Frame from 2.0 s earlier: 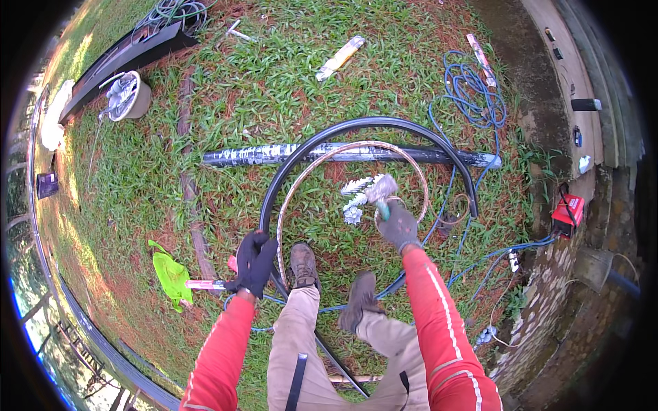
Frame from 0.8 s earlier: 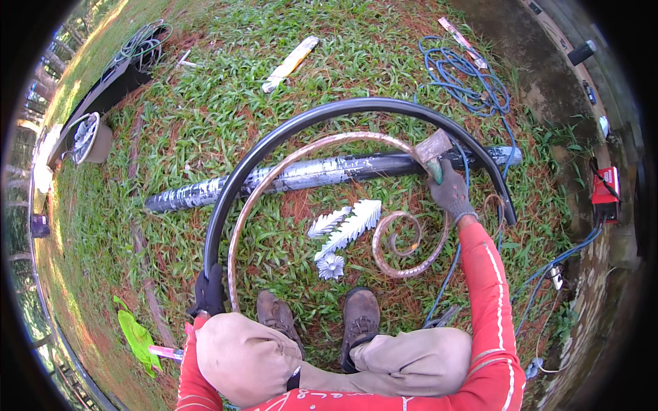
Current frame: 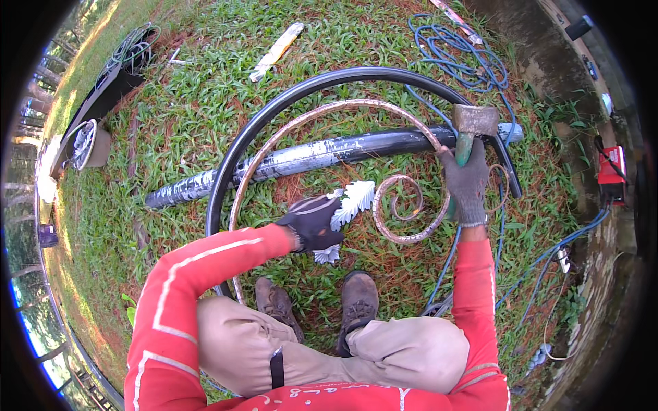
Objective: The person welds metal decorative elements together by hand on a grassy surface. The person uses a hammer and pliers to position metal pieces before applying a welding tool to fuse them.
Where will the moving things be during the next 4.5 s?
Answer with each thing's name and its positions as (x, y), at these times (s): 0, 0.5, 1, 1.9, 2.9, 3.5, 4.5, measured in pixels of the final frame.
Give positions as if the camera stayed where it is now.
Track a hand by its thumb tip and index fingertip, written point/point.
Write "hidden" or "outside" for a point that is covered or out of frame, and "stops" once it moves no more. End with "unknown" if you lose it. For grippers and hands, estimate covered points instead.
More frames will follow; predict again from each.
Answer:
hammer with green handle: (466, 142) (447, 177) (433, 180) (361, 145) (365, 141) (377, 122) (363, 146)
large silver metal leaf: (353, 201) (343, 197) (352, 155) (346, 140) (347, 143) (350, 142) (342, 145)
left hand: (340, 233)/(337, 207) (336, 219)/(336, 210) (333, 163)/(338, 145) (338, 155)/(332, 135) (334, 154)/(331, 142) (329, 154)/(329, 142) (329, 158)/(329, 142)
right hand: (445, 149)/(461, 138) (426, 189)/(440, 182) (415, 195)/(426, 188) (367, 172)/(374, 137) (368, 170)/(376, 136) (370, 154)/(385, 116) (367, 177)/(375, 144)

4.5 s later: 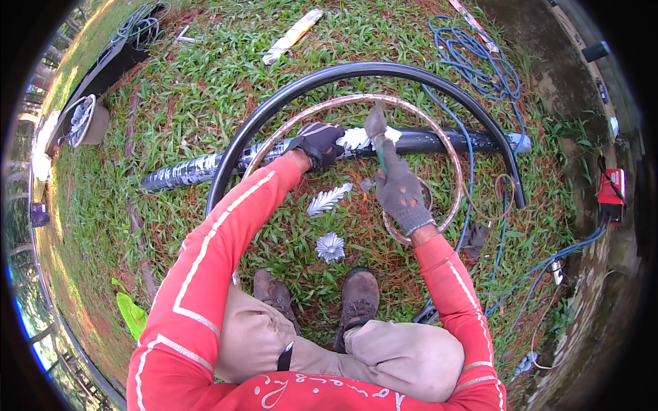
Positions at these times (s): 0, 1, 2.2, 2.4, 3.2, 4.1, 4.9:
hammer with green handle: (378, 142) (383, 138) (401, 172) (402, 178) (417, 170) (385, 148) (373, 151)
large silver metal leaf: (356, 139) (351, 136) (362, 218) (369, 232) (355, 232) stops
small silver metal leaf: (328, 199) (328, 199) (328, 199) (328, 199) (370, 140) (355, 140) (352, 141)
left hand: (341, 151)/(342, 134) (336, 144)/(338, 130) (336, 222)/(348, 199) (337, 256)/(355, 234) (345, 136)/(342, 136) (338, 144)/(333, 144) (341, 139)/(334, 142)
right hand: (380, 174)/(391, 141) (387, 168)/(394, 136) (394, 200)/(410, 168) (395, 205)/(411, 173) (405, 198)/(424, 170) (386, 181)/(398, 146) (379, 178)/(389, 143)

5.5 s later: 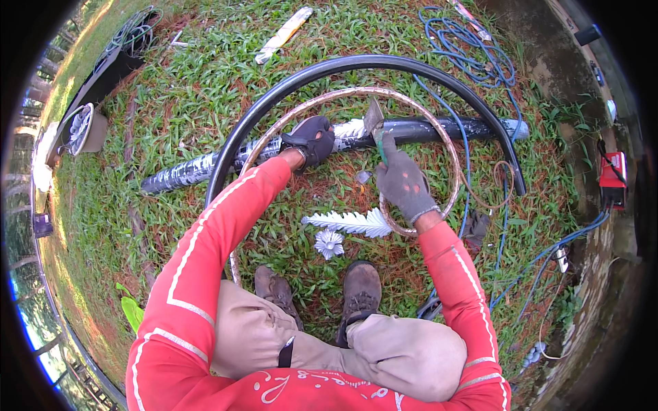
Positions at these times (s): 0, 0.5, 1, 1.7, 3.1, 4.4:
hammer with green handle: (378, 136) (369, 138) (384, 137) (403, 153) (416, 160) (325, 281)
small silver metal leaf: (350, 128) (347, 130) (347, 131) (342, 194) (349, 176) (334, 182)
small silver metal leaf: hidden hidden hidden hidden (334, 176) (311, 174)
left hand: (333, 129)/(324, 133) (333, 130)/(327, 133) (328, 135)/(322, 142) (322, 225)/(317, 216) (339, 198)/(332, 181) (307, 165)/(300, 165)
right hand: (384, 164)/(390, 130) (375, 168)/(382, 135) (383, 168)/(394, 132) (398, 178)/(413, 148) (391, 189)/(413, 159) (346, 272)/(343, 265)

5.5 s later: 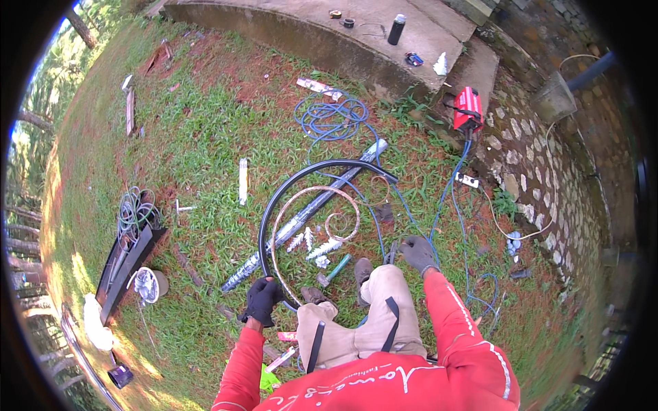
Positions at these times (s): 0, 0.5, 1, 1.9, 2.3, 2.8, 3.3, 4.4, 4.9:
safety glasses: (371, 30) (371, 30) (371, 30) (371, 30) (378, 30) (399, 12) (520, 62) hidden hidden
left hand: (273, 279)/(275, 279) (318, 233)/(319, 238) (418, 180)/(420, 191) (431, 129)/(431, 135) (406, 94)/(402, 101) (393, 37)/(379, 46) (502, 81)/(492, 78) unknown
right hand: (402, 246)/(406, 247) (462, 244)/(464, 246) (490, 129)/(490, 130) (378, 44)/(377, 39) (372, 45)/(374, 43) (405, 26)/(407, 22) (508, 54)/(505, 46) (605, 112)/(611, 98) outside

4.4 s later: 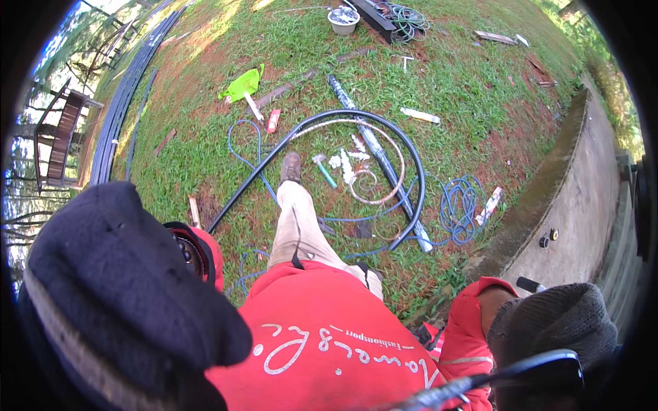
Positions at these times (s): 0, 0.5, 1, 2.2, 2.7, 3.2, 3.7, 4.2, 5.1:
safety glasses: (452, 390) outside hidden hidden hidden hidden hidden hidden hidden
welding electrode holder: hidden hidden hidden (320, 226) (320, 226) (320, 226) (320, 248) (372, 266) (344, 224)
left hand: (143, 383)/(93, 381) outside outside outside (369, 50)/(366, 60) (362, 108)/(361, 114) (350, 111)/(352, 116) (346, 108)/(350, 112) (355, 137)/(361, 138)
right hand: (525, 278)/(552, 265) outside outside (389, 136)/(400, 136) (300, 232)/(299, 239) (287, 234)/(288, 241) (293, 247)/(295, 254) (358, 278)/(365, 284) (330, 227)/(333, 230)

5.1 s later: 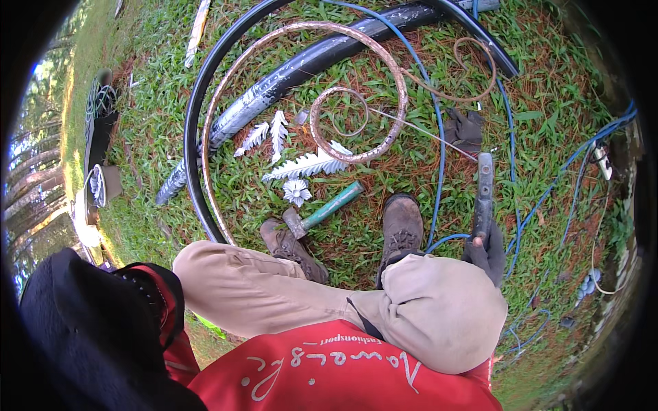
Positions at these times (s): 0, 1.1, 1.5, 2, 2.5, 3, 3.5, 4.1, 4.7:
silver metal flower: (297, 191) (297, 191) (299, 189) (300, 187) (291, 201) (293, 119) (283, 113) (284, 122) (290, 121)
welding electrode holder: (483, 200) (476, 192) (494, 169) (480, 180) (475, 184) (472, 189) (461, 199) (481, 176) (479, 183)
left hand: (56, 270)/(60, 226) (278, 153)/(271, 152) (313, 189)/(290, 186) (296, 207)/(290, 198) (284, 194)/(285, 189) (281, 122)/(281, 114) (275, 110)/(271, 107) (265, 114)/(260, 120) (293, 129)/(273, 118)
right hand: (478, 236)/(480, 224) (472, 223)/(474, 214) (482, 207)/(491, 191) (473, 216)/(482, 203) (467, 220)/(475, 206) (470, 225)/(490, 202) (476, 225)/(494, 203) (478, 217)/(493, 198) (475, 223)/(488, 203)

